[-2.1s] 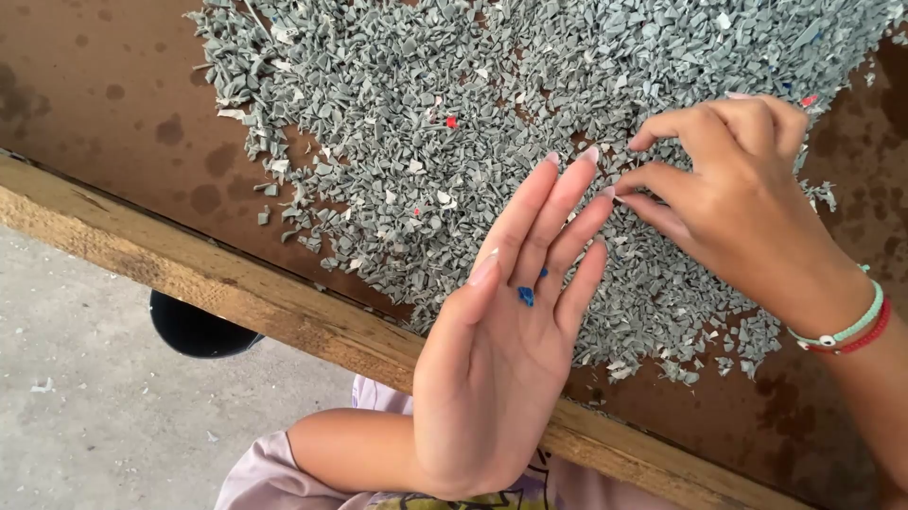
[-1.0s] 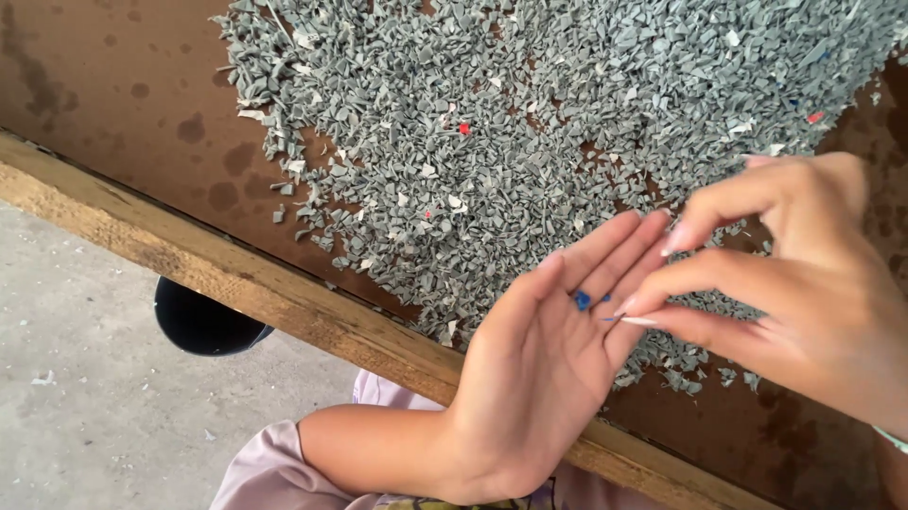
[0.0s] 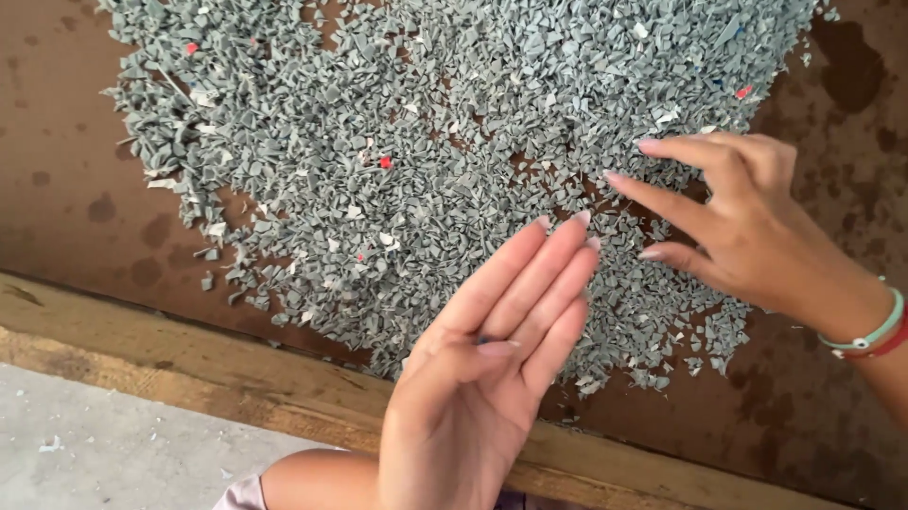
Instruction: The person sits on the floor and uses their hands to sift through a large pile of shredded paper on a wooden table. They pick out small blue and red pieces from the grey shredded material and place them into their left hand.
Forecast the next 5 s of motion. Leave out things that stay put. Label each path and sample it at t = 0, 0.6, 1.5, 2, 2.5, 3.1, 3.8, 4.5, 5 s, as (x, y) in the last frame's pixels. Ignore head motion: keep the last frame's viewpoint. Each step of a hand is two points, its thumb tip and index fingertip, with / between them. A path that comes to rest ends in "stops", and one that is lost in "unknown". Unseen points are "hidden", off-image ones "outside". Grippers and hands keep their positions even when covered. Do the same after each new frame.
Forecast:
bunch of small blue flakes: (485, 341) (483, 353) (488, 348) (488, 350) (486, 337) (515, 369) (505, 371) (508, 374) (452, 370)
left hand: (505, 363)/(543, 233) (482, 347)/(527, 226) (481, 340)/(535, 221) (484, 338)/(542, 225) (486, 328)/(522, 206) (499, 334)/(569, 249) (478, 325)/(555, 244) (480, 329)/(564, 246) (420, 338)/(489, 226)
right hand: (648, 265)/(616, 182) (611, 233)/(597, 196) (607, 188)/(608, 184) (607, 188)/(609, 185) (631, 210)/(658, 186) (580, 306)/(603, 301) (573, 341)/(572, 325) (577, 348)/(579, 334) (720, 330)/(716, 309)

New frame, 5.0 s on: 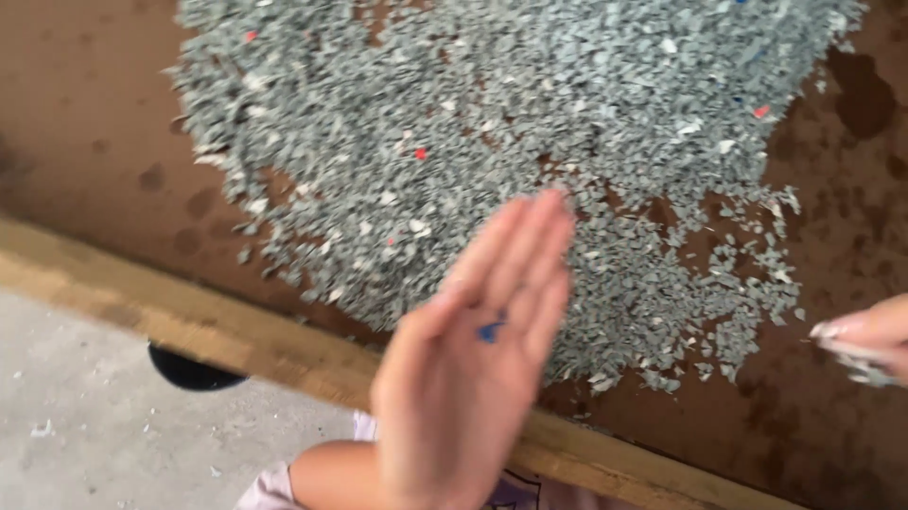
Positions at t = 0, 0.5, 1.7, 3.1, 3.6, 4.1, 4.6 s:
pile of grey shredded flakes: (504, 149) (504, 149) (506, 154) (519, 161) (521, 161) (509, 160) (506, 159)
bunch of small blue flakes: (488, 331) (522, 325) (520, 335) (503, 326) (509, 332) (508, 344) (507, 352)
left hand: (462, 296)/(528, 199) (496, 301)/(554, 205) (479, 306)/(539, 228) (460, 297)/(508, 199) (463, 297)/(510, 198) (463, 312)/(507, 212) (454, 322)/(491, 214)
right hand: (739, 321)/(736, 299) (693, 272)/(671, 192) (677, 420)/(662, 260) (584, 391)/(544, 297) (809, 415)/(709, 308) (748, 381)/(698, 275) (628, 275)/(616, 142)

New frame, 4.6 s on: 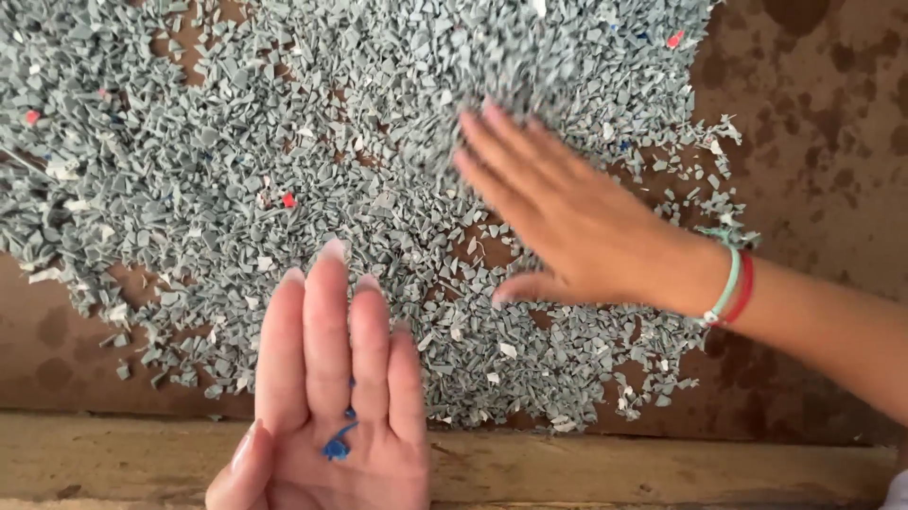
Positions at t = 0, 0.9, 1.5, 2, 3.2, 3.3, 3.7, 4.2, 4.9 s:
pile of grey shredded flakes: (369, 177) (381, 171) (381, 171) (381, 171) (338, 193) (325, 187) (293, 197) stops
bunch of small blue flakes: (338, 446) (360, 438) (363, 429) (518, 441) (263, 466) (252, 473) (259, 473) (243, 469) (231, 466)
oblong blue flake: (624, 144) (634, 139) hidden hidden (212, 453) (202, 458) (212, 460) (181, 461) (155, 465)
small blue flake: hidden hidden hidden hidden hidden hidden (451, 190) (434, 181) (464, 172)
left hand: (256, 437)/(296, 283) (288, 421)/(347, 280) (299, 406)/(355, 265) (499, 393)/(583, 314) (207, 436)/(267, 288) (191, 441)/(250, 286) (197, 446)/(251, 289) (185, 440)/(252, 284) (174, 432)/(237, 276)
right hand: (496, 291)/(456, 141) (660, 144)/(651, 136) (668, 150)/(669, 143) (669, 470)/(637, 447) (519, 413)/(435, 290) (533, 420)/(450, 303) (475, 193)/(468, 188) (452, 178)/(452, 170) (476, 177)/(482, 165)

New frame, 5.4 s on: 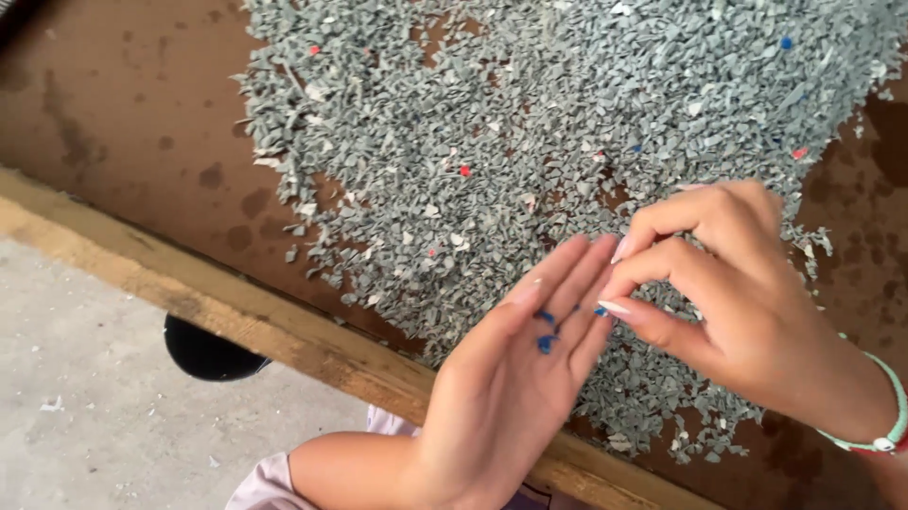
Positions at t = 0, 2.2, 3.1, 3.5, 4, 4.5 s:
pile of grey shredded flakes: (546, 163) (546, 163) (546, 163) (638, 192) (602, 177) (591, 179)

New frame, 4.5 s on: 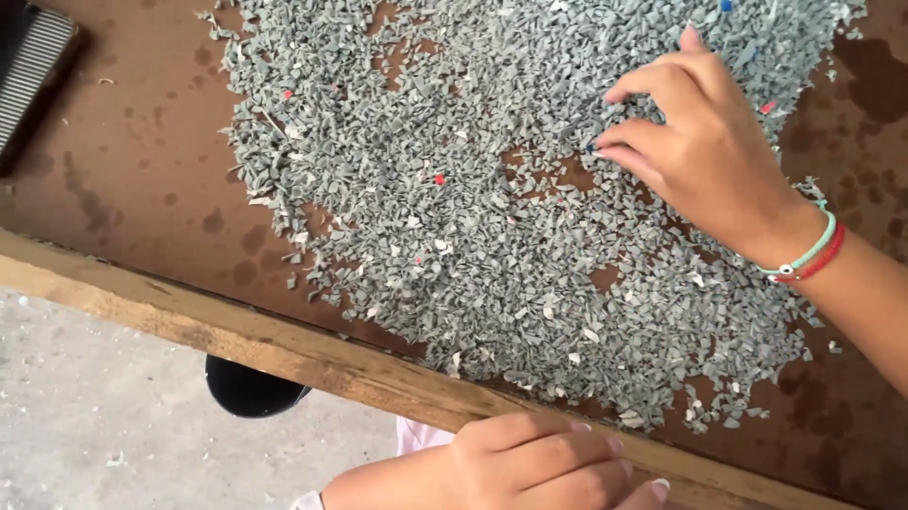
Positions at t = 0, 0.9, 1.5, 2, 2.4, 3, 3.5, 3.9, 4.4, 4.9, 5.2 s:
pile of grey shredded flakes: (532, 170) (532, 170) (532, 170) (532, 170) (532, 170) (532, 170) (532, 170) (516, 152) (518, 152) (531, 155) (530, 160)
small dark blue flake: (590, 147) (580, 154) (576, 154) (569, 199) (562, 247) (550, 325) (400, 278) (395, 294) (405, 295) (426, 293) (427, 295)
left hand: (649, 467)/(653, 467) (614, 484)/(608, 485) (634, 479)/(612, 483) (445, 357)/(464, 236) (494, 308)/(519, 208) (525, 282)/(602, 233) (361, 251)/(410, 164) (359, 280)/(408, 193) (371, 289)/(410, 205) (396, 289)/(440, 209) (395, 292)/(437, 210)
right hand: (606, 144)/(613, 147) (602, 151)/(604, 148) (589, 154)/(600, 154) (604, 192)/(622, 173) (649, 240)/(675, 236) (600, 330)/(591, 320) (643, 177)/(624, 166) (548, 312)/(499, 200) (614, 254)/(582, 139) (650, 367)/(588, 251) (590, 279)/(542, 170)

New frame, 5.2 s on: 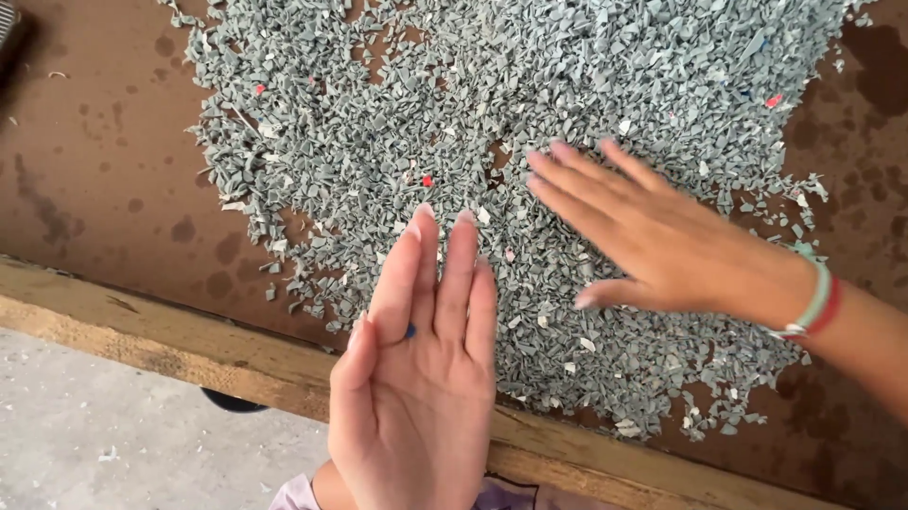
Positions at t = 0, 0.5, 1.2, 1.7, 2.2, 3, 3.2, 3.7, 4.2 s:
small dark blue flake: (410, 330) (408, 334) (385, 336) (382, 335) (384, 317) (428, 331) hidden hidden hidden
left hand: (372, 328)/(420, 230) (375, 335)/(433, 240) (353, 341)/(402, 262) (355, 338)/(403, 274) (364, 315)/(413, 204) (394, 293)/(477, 212) (317, 305)/(376, 193) (347, 314)/(368, 208) (337, 330)/(358, 212)
right hand: (586, 300)/(530, 175) (566, 199)/(569, 186) (558, 171)/(558, 170) (560, 173)/(562, 169) (557, 175)/(571, 164) (646, 233)/(606, 231) (655, 195)/(631, 192) (558, 269)/(511, 180) (666, 345)/(593, 240)

